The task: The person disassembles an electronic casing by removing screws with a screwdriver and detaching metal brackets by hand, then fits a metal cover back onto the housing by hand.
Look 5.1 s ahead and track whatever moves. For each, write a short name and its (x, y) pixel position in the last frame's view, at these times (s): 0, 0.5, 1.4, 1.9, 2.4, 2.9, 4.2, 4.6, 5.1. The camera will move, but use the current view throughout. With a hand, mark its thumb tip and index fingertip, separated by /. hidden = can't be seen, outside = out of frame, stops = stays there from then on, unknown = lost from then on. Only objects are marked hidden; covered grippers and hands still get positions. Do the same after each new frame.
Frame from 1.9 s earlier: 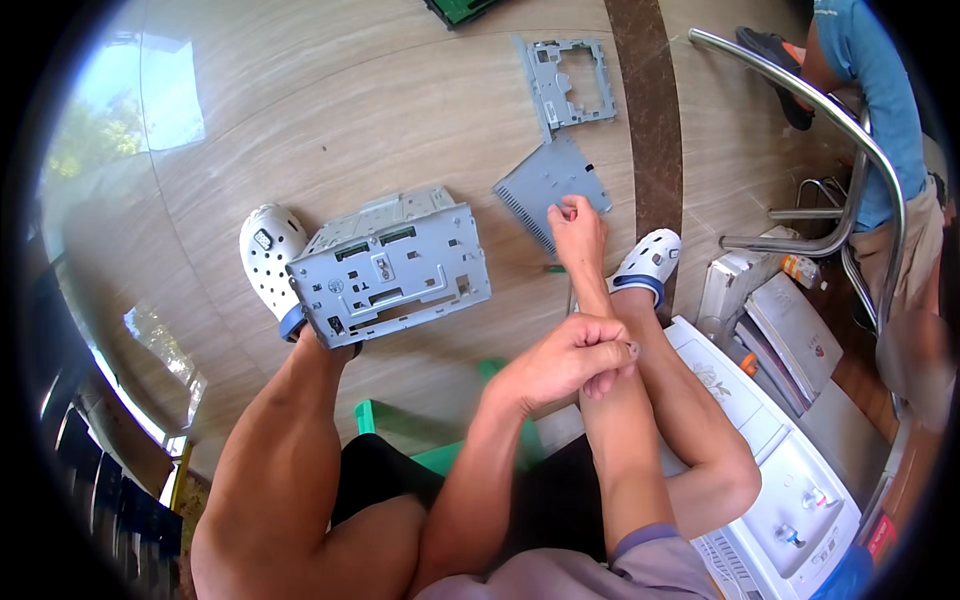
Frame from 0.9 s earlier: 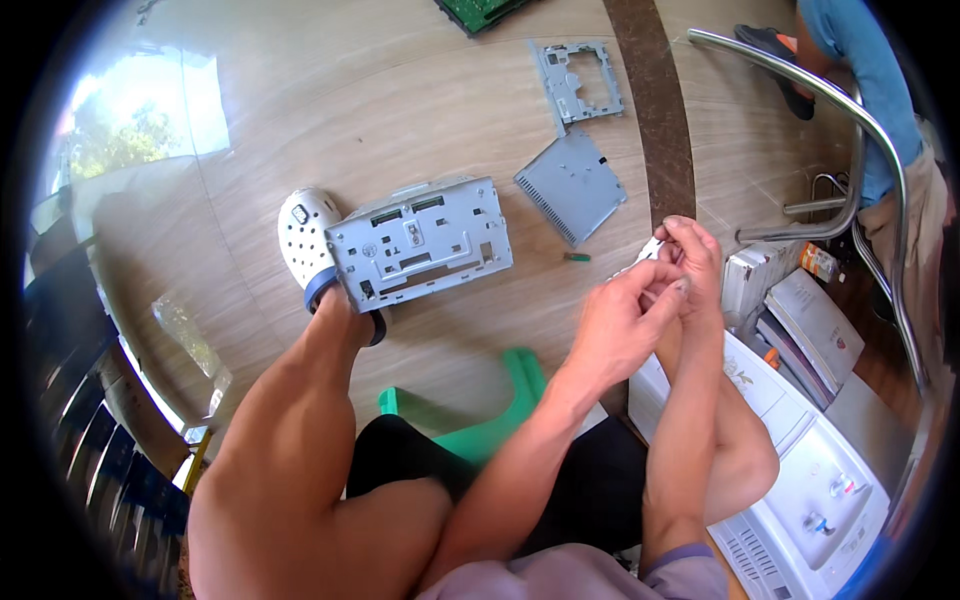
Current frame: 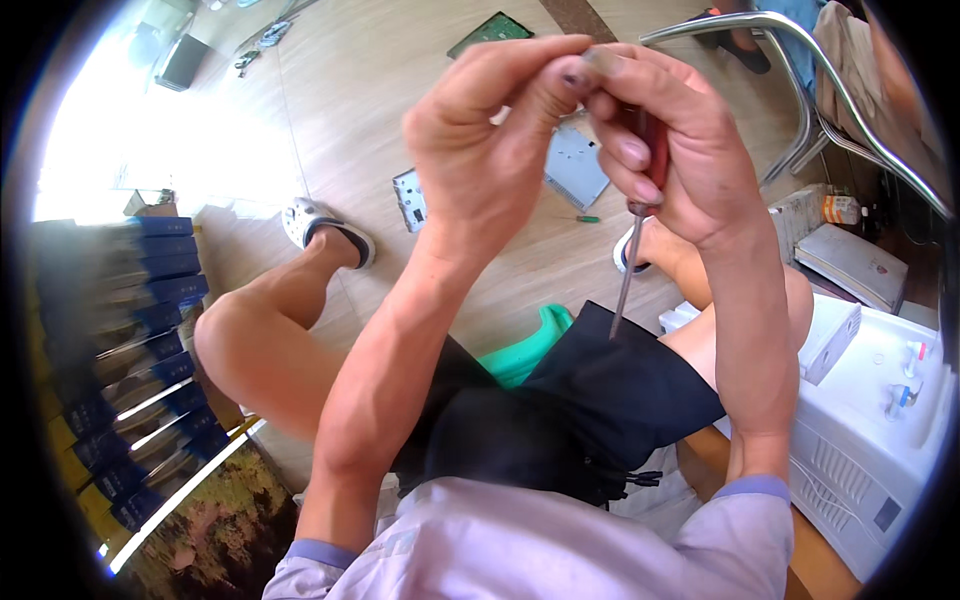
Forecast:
red-handled screwdriver: (639, 214) (628, 131) (539, 162) (519, 164) (504, 179) (450, 223) (449, 197) (432, 203) (428, 201)
small metal screw: (585, 58) (507, 100) (423, 158) (407, 164) (408, 169) (392, 194) (451, 202) (446, 209) (445, 208)
left hand: (575, 69)/(572, 50) (430, 124)/(454, 125) (398, 163)/(416, 158) (388, 166)/(410, 160) (395, 166)/(416, 161) (382, 194)/(398, 190) (444, 205)/(449, 199) (441, 213)/(444, 206) (442, 212)/(445, 205)
right hand: (613, 56)/(586, 86) (641, 7)/outside (688, 197)/(646, 109) (672, 190)/(626, 109) (611, 203)/(588, 139) (499, 258)/(470, 232) (460, 189)/(451, 179) (445, 194)/(436, 189) (438, 191)/(433, 189)

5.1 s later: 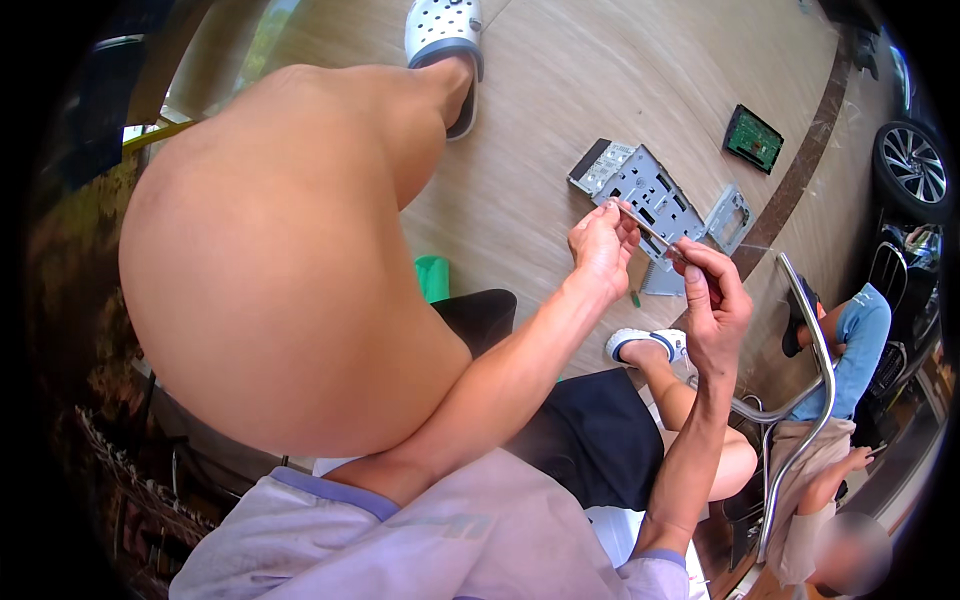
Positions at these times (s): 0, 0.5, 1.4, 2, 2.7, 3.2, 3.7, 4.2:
red-handled screwdriver: (669, 247) (664, 241) (663, 228) (677, 227) (690, 236) (686, 231) (679, 234) (679, 226)
left hand: (610, 201)/(618, 199) (607, 200)/(616, 198) (615, 200)/(624, 200) (633, 197)/(640, 204) (643, 201)/(653, 199) (645, 195)/(650, 200) (647, 195)/(649, 205) (643, 190)/(653, 192)
right hand: (689, 266)/(685, 253) (686, 257)/(682, 245) (673, 231)/(689, 206) (685, 223)/(707, 211) (692, 229)/(710, 211) (680, 231)/(709, 207) (682, 228)/(705, 209) (687, 223)/(706, 212)

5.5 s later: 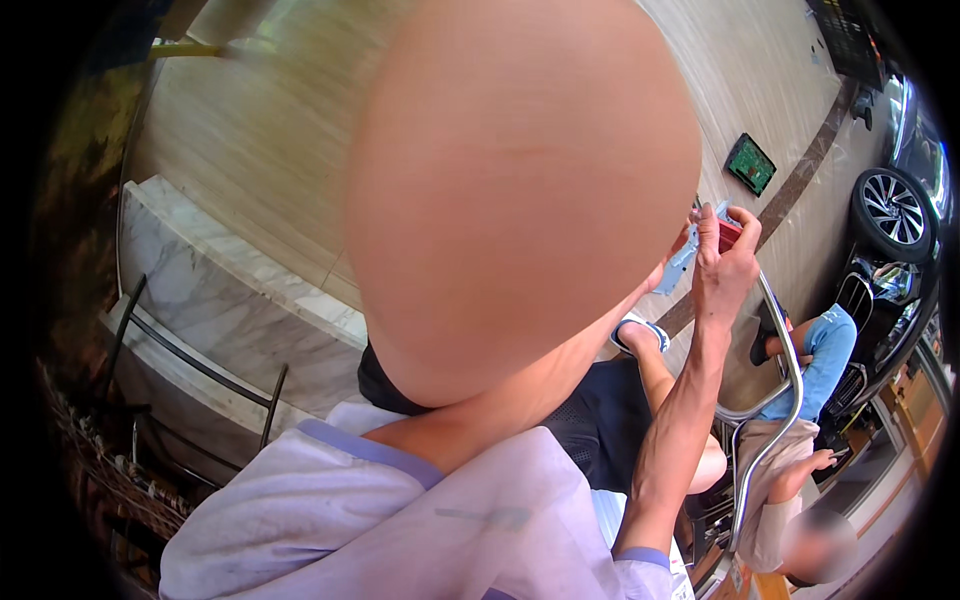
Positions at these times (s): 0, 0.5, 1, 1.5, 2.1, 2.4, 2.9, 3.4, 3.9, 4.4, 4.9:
red-handled screwdriver: (720, 229) (692, 211) (686, 209) (687, 216) (689, 212) (691, 217) (689, 215) (690, 217) stops
left hand: (655, 200)/(664, 204) (620, 196)/(629, 192) (618, 188)/(634, 190) (621, 189)/(628, 188) (616, 184)/(633, 186) (615, 181)/(631, 186) (617, 182)/(627, 185) (632, 194)/(628, 189) (637, 196)/(622, 173) stops
right hand: (705, 214)/(728, 211) (697, 203)/(718, 196) (691, 208)/(708, 191) (694, 219)/(711, 205) (697, 214)/(713, 199) (698, 218)/(712, 206) (698, 213)/(711, 200) (700, 216)/(713, 208) stops

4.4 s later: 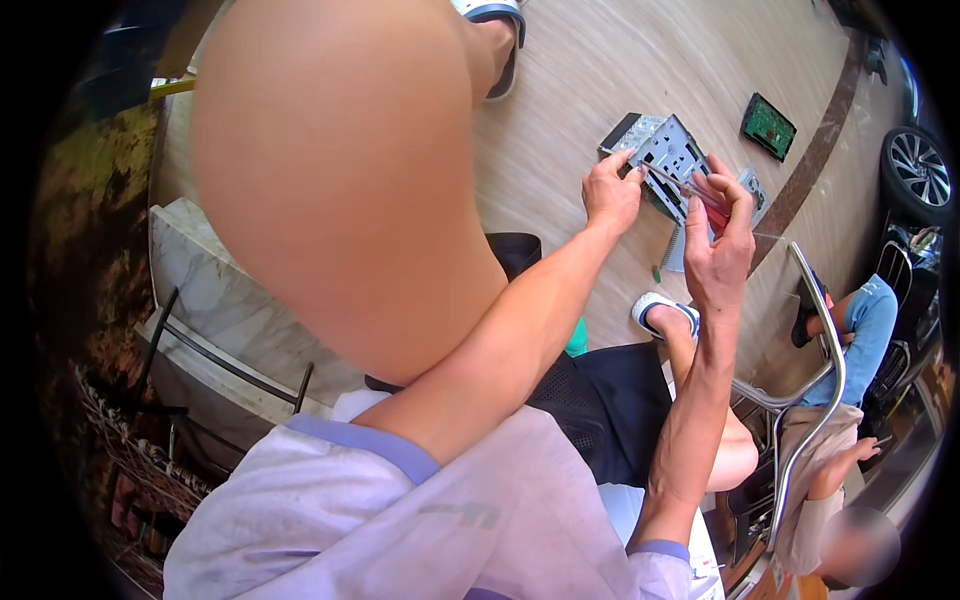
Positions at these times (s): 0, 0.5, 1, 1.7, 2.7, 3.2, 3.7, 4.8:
left hand: (643, 167)/(627, 151) (640, 166)/(626, 149) (639, 165)/(625, 148) (619, 155)/(616, 139) (609, 151)/(617, 125) (607, 148)/(607, 125) (615, 149)/(611, 129) (616, 153)/(615, 130)
right hand: (699, 192)/(714, 173) (698, 185)/(713, 167) (702, 182)/(714, 161) (658, 181)/(669, 153) (674, 168)/(698, 153) (653, 173)/(671, 152) (660, 174)/(682, 154) (649, 180)/(671, 156)

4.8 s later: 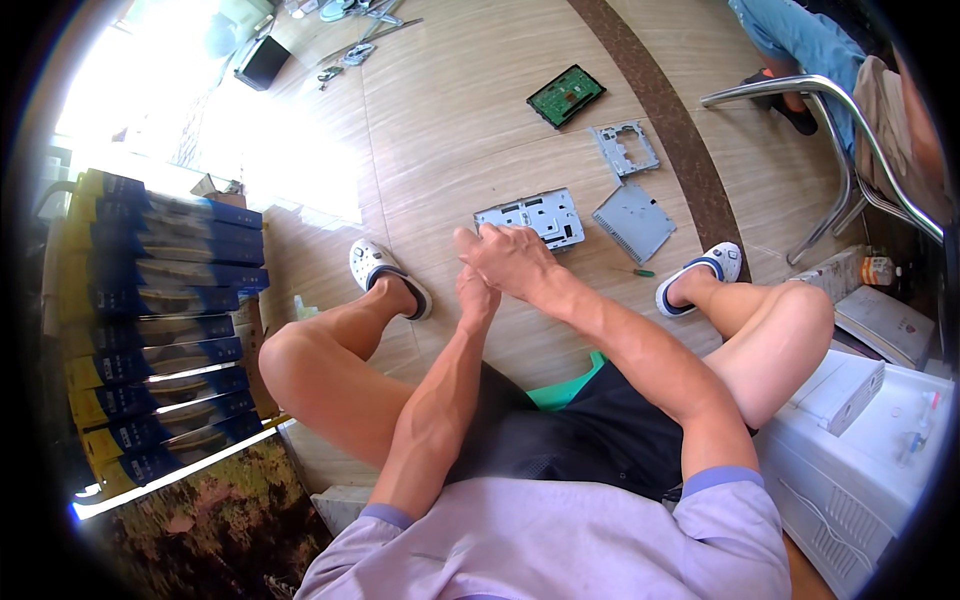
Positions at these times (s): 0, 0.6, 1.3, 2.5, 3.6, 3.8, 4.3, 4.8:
right hand: (482, 269)/(472, 246) (475, 267)/(466, 248) (465, 258)/(457, 240) (473, 266)/(466, 249) (487, 262)/(480, 243) stops

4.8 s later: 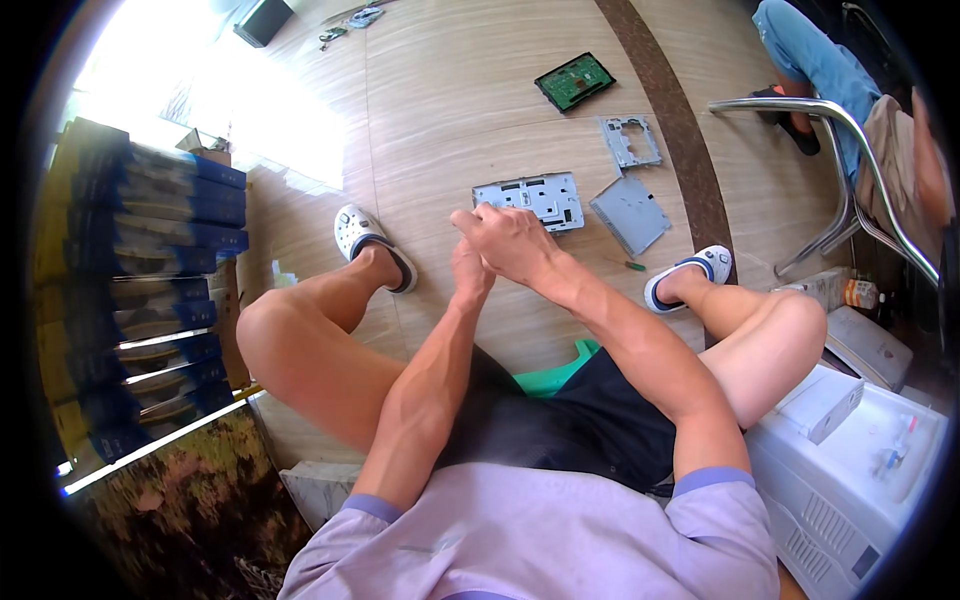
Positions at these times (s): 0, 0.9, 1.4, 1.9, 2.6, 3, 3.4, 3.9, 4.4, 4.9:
right hand: (479, 235)/(468, 218) (488, 245)/(475, 223) (489, 236)/(473, 210) (484, 242)/(469, 216) (471, 244)/(462, 227) (471, 231)/(460, 204) (481, 227)/(462, 202) (472, 232)/(462, 213) (468, 233)/(469, 217) (491, 226)/(491, 212)

